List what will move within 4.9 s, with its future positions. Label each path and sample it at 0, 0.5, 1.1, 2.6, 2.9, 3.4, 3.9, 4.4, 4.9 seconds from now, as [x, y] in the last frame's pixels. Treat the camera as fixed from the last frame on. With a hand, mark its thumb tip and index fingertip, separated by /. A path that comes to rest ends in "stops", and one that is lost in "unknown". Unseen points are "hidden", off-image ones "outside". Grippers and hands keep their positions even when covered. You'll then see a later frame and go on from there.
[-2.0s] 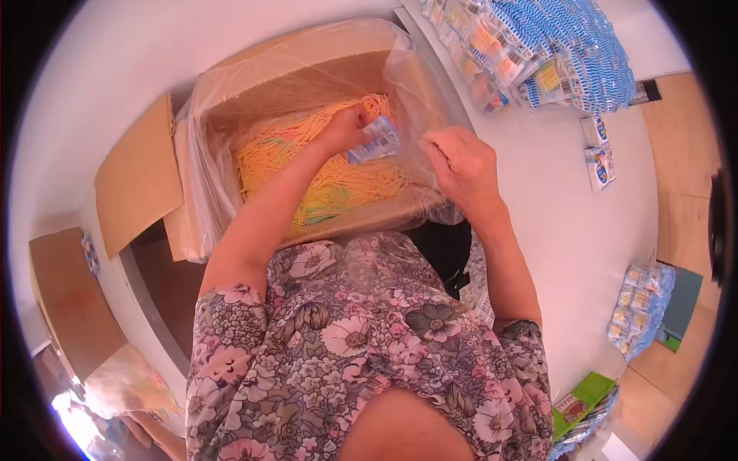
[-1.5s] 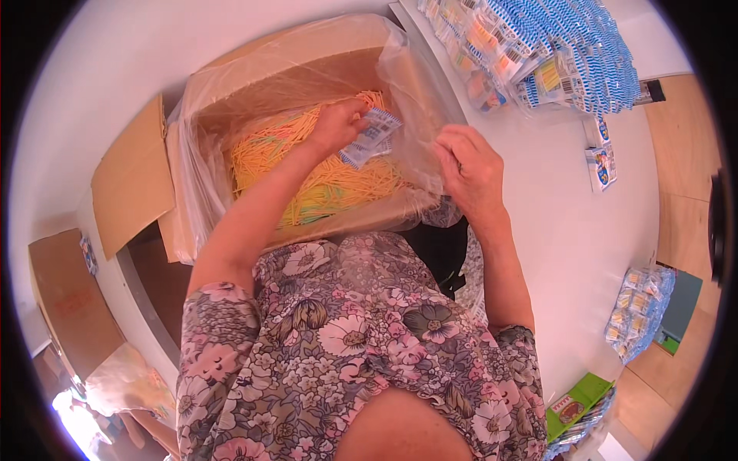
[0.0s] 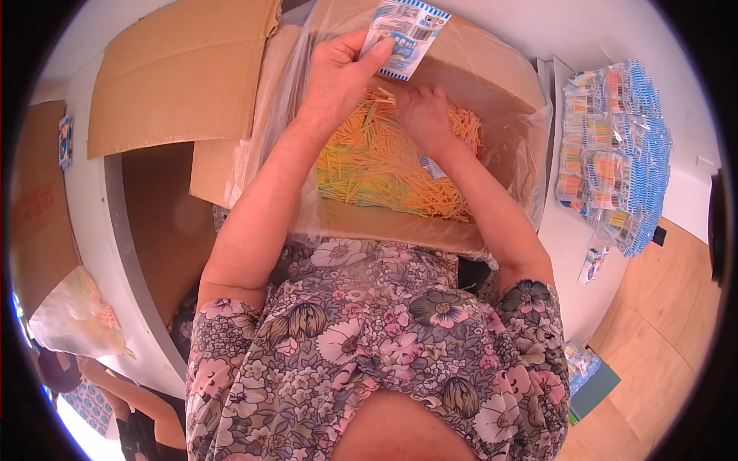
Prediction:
blue and white plastic pouch: [405, 37] [398, 32] [395, 33] [398, 43] [438, 117] [442, 144] [437, 145] [435, 152] [438, 140]
bunch of thin colored sticks: [386, 96] [403, 95] [388, 100] [421, 95] [481, 90] [446, 108] [439, 107] [446, 106] [458, 144]
left hand: [391, 44]/[398, 37] [383, 37]/[393, 29] [378, 38]/[388, 32] [386, 45]/[397, 43] [431, 120]/[437, 120] [430, 141]/[435, 139] [424, 148]/[431, 144] [433, 145]/[432, 137] [431, 137]/[437, 135]
right hand: [408, 111]/[403, 96] [412, 105]/[409, 97] [399, 104]/[388, 80] [400, 90]/[402, 104] [447, 74]/[431, 74] [452, 94]/[415, 91] [440, 102]/[417, 87] [419, 98]/[446, 101] [453, 146]/[457, 153]

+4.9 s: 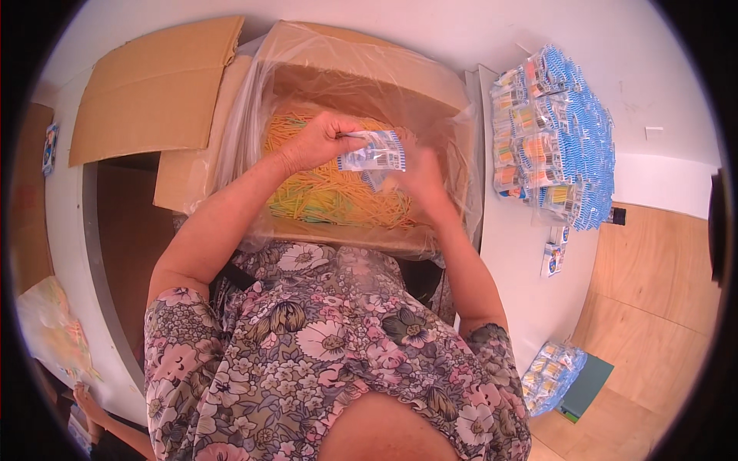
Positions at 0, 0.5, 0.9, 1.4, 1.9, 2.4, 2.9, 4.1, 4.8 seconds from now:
blue and white plastic pouch: [372, 151] [366, 154] [370, 135] [373, 137] [381, 136] [558, 263] [547, 260] stops
blue and white plastic pouch: hidden hidden hidden hidden hidden hidden [387, 166] [328, 52] [321, 43]
bunch of thin colored sticks: [387, 147] [400, 181] [415, 177] [406, 129] hidden hidden hidden hidden hidden
left hand: [363, 145]/[370, 144] [361, 144]/[368, 143] [357, 136]/[362, 132] [357, 141]/[365, 135] [364, 142]/[370, 139] [355, 135]/[354, 138] [375, 166]/[377, 148] [312, 65]/[314, 59] [307, 57]/[308, 50]
right hand: [387, 155]/[393, 162] [383, 168]/[393, 176] [400, 157]/[413, 169] [394, 102]/[406, 117] [378, 149]/[394, 127] [556, 264]/[563, 264] [554, 267]/[568, 269] [335, 150]/[334, 142] [300, 121]/[300, 112]

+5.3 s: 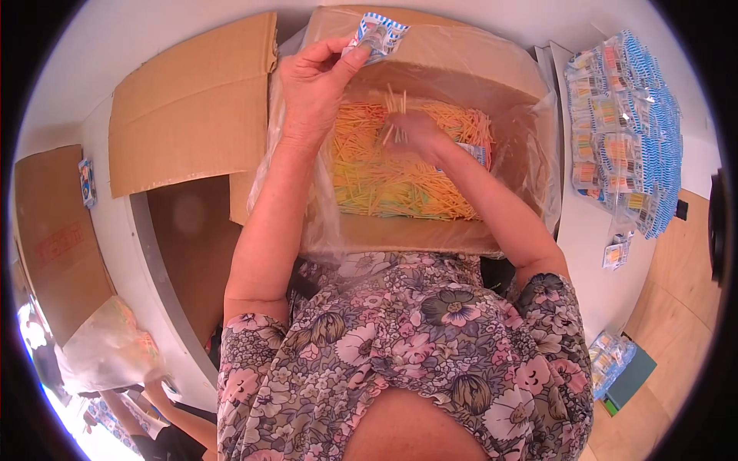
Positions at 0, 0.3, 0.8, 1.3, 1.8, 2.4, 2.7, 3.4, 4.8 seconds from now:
blue and white plastic pouch: [377, 37] [377, 37] [379, 36] [378, 36] [381, 39] [437, 133] [435, 144] [446, 160] [459, 138]
bunch of thin colored sticks: [397, 115] [390, 97] [398, 106] [367, 114] [404, 124] [460, 99] [455, 100] [473, 116] [473, 202]
left hand: [366, 51]/[363, 40] [366, 52]/[364, 41] [364, 51]/[363, 40] [366, 50]/[365, 41] [366, 51]/[367, 43] [419, 133]/[421, 128] [420, 138]/[420, 138] [436, 159]/[445, 157] [447, 141]/[458, 135]
right hand: [391, 116]/[386, 124] [382, 87]/[376, 92] [385, 92]/[382, 99] [370, 120]/[367, 116] [395, 112]/[390, 122] [443, 99]/[436, 101] [437, 98]/[426, 98] [467, 83]/[437, 94] [466, 179]/[473, 181]

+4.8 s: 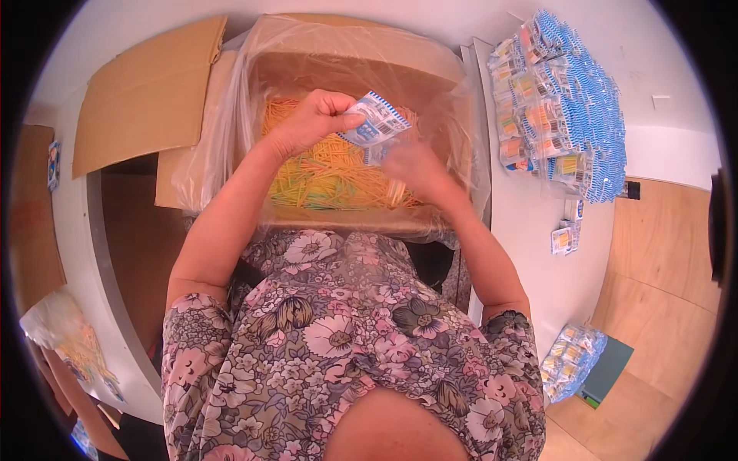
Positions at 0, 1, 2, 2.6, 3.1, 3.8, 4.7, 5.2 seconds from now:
blue and white plastic pouch: [374, 120] [386, 130] [563, 239] stops
blue and white plastic pouch: hidden hidden [392, 154] [390, 143] [398, 144] [311, 50] [308, 39] [306, 44]
bunch of thin colored sticks: [397, 188] [408, 117] hidden hidden hidden hidden hidden hidden
left hand: [361, 122]/[373, 118] [369, 138]/[374, 135] [370, 145]/[372, 135] [376, 142]/[378, 130] [389, 140]/[389, 136] [311, 59]/[318, 53] [308, 45]/[313, 37] [303, 40]/[310, 35]
right hand: [387, 165]/[396, 168] [394, 94]/[409, 109] [571, 241]/[580, 237] [552, 229]/[559, 223] [450, 152]/[461, 135] [336, 135]/[336, 128] [335, 104]/[336, 101] [318, 129]/[322, 130]

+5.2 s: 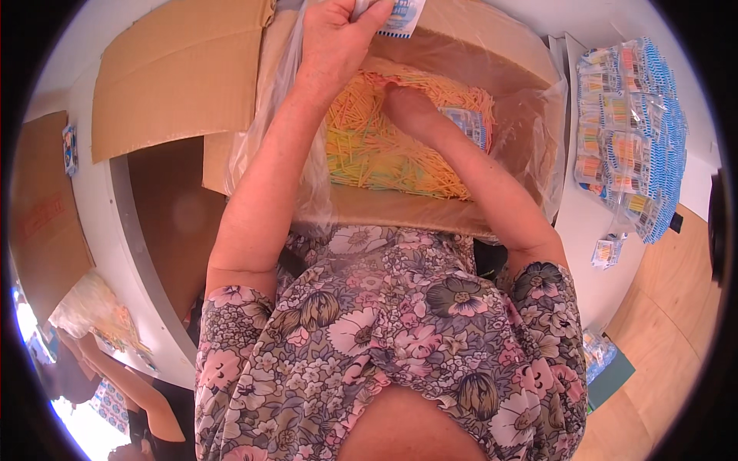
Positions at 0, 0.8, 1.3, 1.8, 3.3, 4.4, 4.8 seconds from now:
blue and white plastic pouch: [395, 12] [393, 5] [395, 7] [396, 5] [445, 126] [481, 167] [480, 158]
bunch of thin colored sticks: [406, 79] [403, 98] [383, 87] [390, 98] [466, 82] [490, 118] [479, 110]
left hand: [388, 5]/outside [392, 7]/outside [392, 4]/[400, 3] [392, 9]/[395, 4] [429, 133]/[433, 130] [468, 162]/[473, 159] [469, 146]/[473, 140]
right hand: [384, 101]/[387, 101] [397, 88]/[390, 96] [382, 89]/[386, 81] [384, 104]/[385, 115] [458, 60]/[456, 78] [469, 107]/[472, 109] [522, 101]/[480, 96]

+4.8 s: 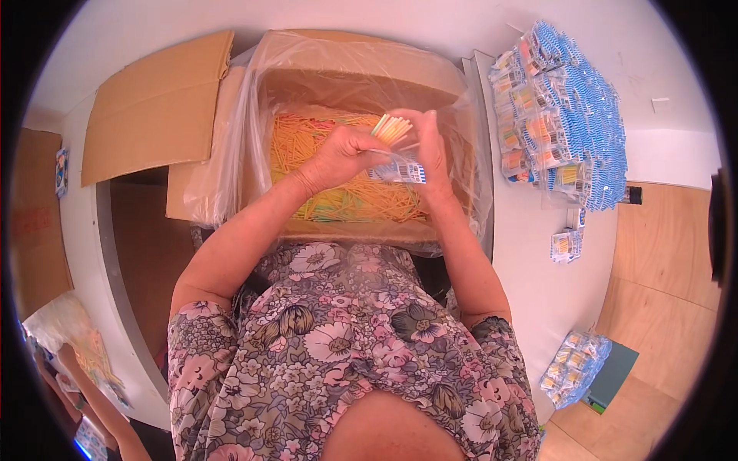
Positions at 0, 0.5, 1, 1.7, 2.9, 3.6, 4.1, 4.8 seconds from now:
blue and white plastic pouch: [397, 168] [396, 172] [387, 147] [394, 144] [410, 151] [570, 242] [562, 242] [570, 237]
bunch of thin colored sticks: [391, 129] [394, 128] [407, 133] [430, 143] hidden hidden hidden hidden
left hand: [387, 160]/[390, 155] [387, 167]/[391, 163] [378, 151]/[388, 142] [381, 150]/[388, 142] [383, 151]/[388, 151] [377, 159]/[379, 148] [382, 158]/[386, 133] [391, 148]/[391, 143]
right hand: [425, 111]/[394, 119] [377, 135]/[380, 122] [406, 159]/[410, 161] [424, 108]/[429, 121] [407, 151]/[418, 140] [569, 241]/[586, 242] [553, 249]/[564, 242] [528, 228]/[531, 221]

